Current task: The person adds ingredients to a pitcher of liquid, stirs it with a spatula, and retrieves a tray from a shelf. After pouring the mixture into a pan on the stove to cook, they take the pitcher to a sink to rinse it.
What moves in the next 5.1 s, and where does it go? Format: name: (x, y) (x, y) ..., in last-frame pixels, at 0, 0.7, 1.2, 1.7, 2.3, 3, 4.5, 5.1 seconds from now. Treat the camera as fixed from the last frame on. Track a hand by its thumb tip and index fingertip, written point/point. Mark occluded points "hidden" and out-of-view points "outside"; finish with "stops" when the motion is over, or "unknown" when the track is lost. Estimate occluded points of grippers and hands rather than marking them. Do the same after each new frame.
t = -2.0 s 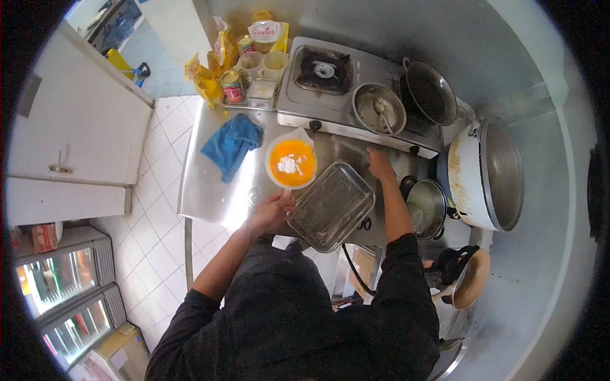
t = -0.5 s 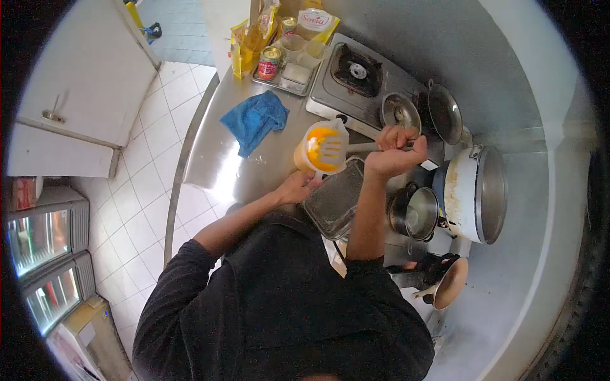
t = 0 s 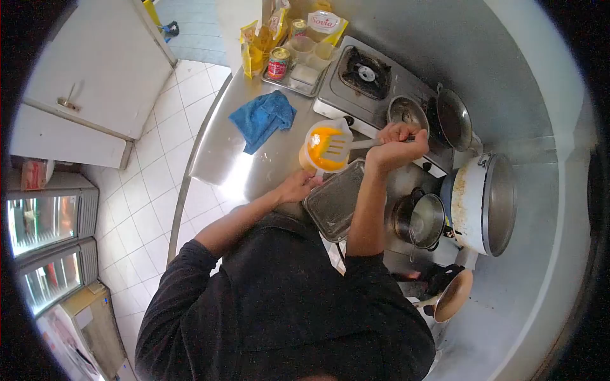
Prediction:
grey slotted spatula: (355, 145) (345, 136) (345, 150) (328, 139) (330, 146) (327, 142) (339, 145) (329, 144)
left hand: (320, 180)/(318, 181) (320, 180)/(320, 183) (320, 180)/(320, 185) (318, 180)/(317, 184) (318, 180)/(317, 184) (319, 179)/(316, 185) (318, 181)/(317, 180) (322, 174)/(327, 169)
right hand: (418, 129)/(403, 140) (401, 112)/(388, 123) (384, 129)/(373, 145) (351, 131)/(346, 144) (360, 141)/(350, 151) (355, 139)/(349, 149) (369, 141)/(360, 152) (365, 144)/(356, 155)

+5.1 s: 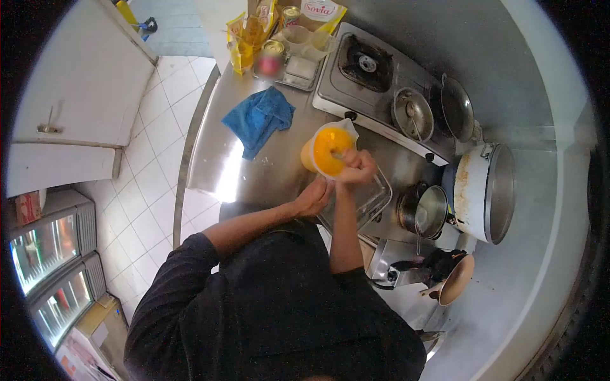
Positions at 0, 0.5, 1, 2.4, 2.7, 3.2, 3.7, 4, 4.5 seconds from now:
grey slotted spatula: (339, 155) (339, 154) (338, 154) (350, 157) (352, 156) (341, 156) (345, 159) (352, 160) (351, 160)
right hand: (378, 155)/(368, 166) (379, 155)/(368, 165) (368, 150)/(360, 163) (382, 148)/(370, 159) (382, 152)/(370, 163) (368, 149)/(355, 158) (368, 153)/(361, 164) (370, 154)/(362, 165) (372, 150)/(364, 162)

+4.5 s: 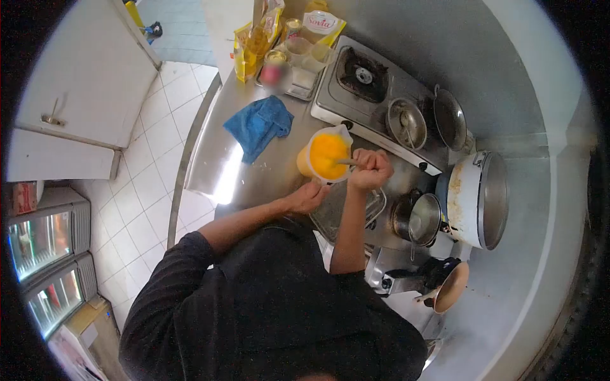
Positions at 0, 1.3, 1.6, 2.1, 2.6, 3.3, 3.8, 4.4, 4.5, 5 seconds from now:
grey slotted spatula: (347, 162) (344, 160) (347, 159) (343, 160) (335, 161) (326, 150) (339, 155) (330, 158) (342, 160) (338, 159)
right hand: (367, 153)/(359, 164) (375, 150)/(365, 162) (372, 149)/(364, 162) (375, 151)/(365, 162) (365, 149)/(357, 160) (340, 133)/(335, 150) (366, 145)/(357, 159) (362, 149)/(354, 160) (374, 152)/(366, 163) (372, 152)/(361, 162)

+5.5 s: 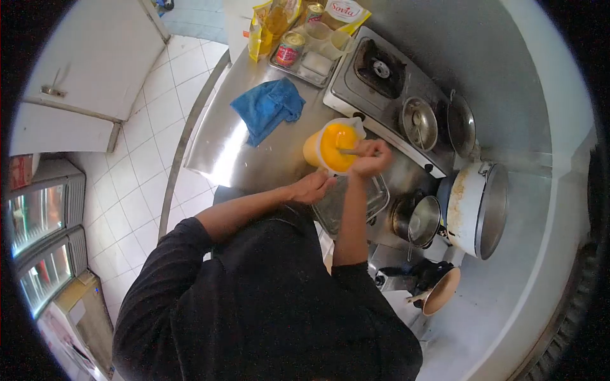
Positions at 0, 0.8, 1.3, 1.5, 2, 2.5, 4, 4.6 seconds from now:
right hand: (391, 147)/(378, 157) (386, 148)/(371, 157) (379, 144)/(367, 156) (387, 146)/(375, 155) (388, 147)/(377, 158) (377, 141)/(370, 154) (359, 138)/(351, 148) (376, 148)/(368, 157)

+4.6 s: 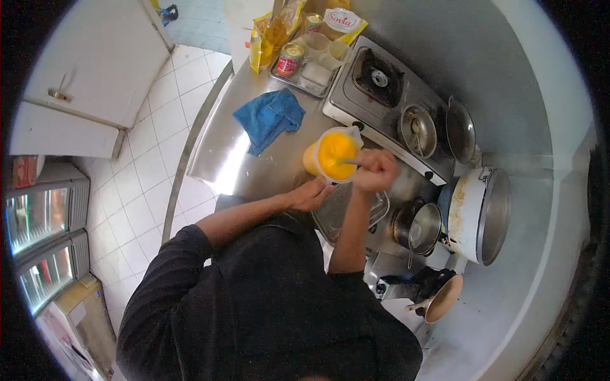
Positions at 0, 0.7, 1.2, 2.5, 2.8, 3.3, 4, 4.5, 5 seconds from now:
grey slotted spatula: (350, 161) (352, 160) (356, 163) (361, 161) (360, 165) (354, 163) (334, 155) (335, 158) (342, 157)
right hand: (372, 155)/(364, 165) (378, 157)/(367, 166) (387, 156)/(376, 166) (396, 156)/(383, 165) (390, 160)/(377, 169) (392, 162)/(377, 169) (345, 143)/(343, 155) (360, 156)/(355, 167) (372, 154)/(362, 163)

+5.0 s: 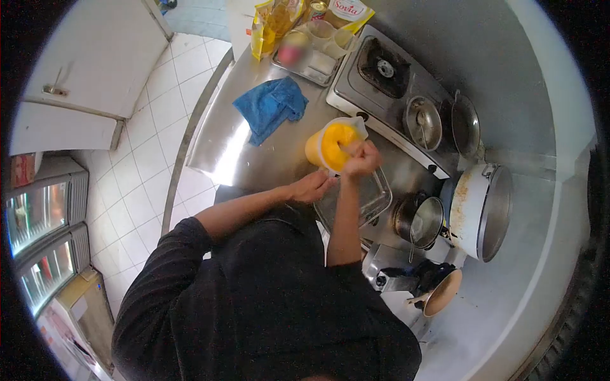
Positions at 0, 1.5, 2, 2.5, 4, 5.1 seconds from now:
grey slotted spatula: (347, 150) (356, 146) (360, 148) (362, 153) (345, 150) (345, 151)
right hand: (378, 147)/(367, 157) (389, 145)/(375, 150) (388, 146)/(376, 152) (393, 145)/(381, 154) (380, 145)/(368, 152) (382, 150)/(369, 159)

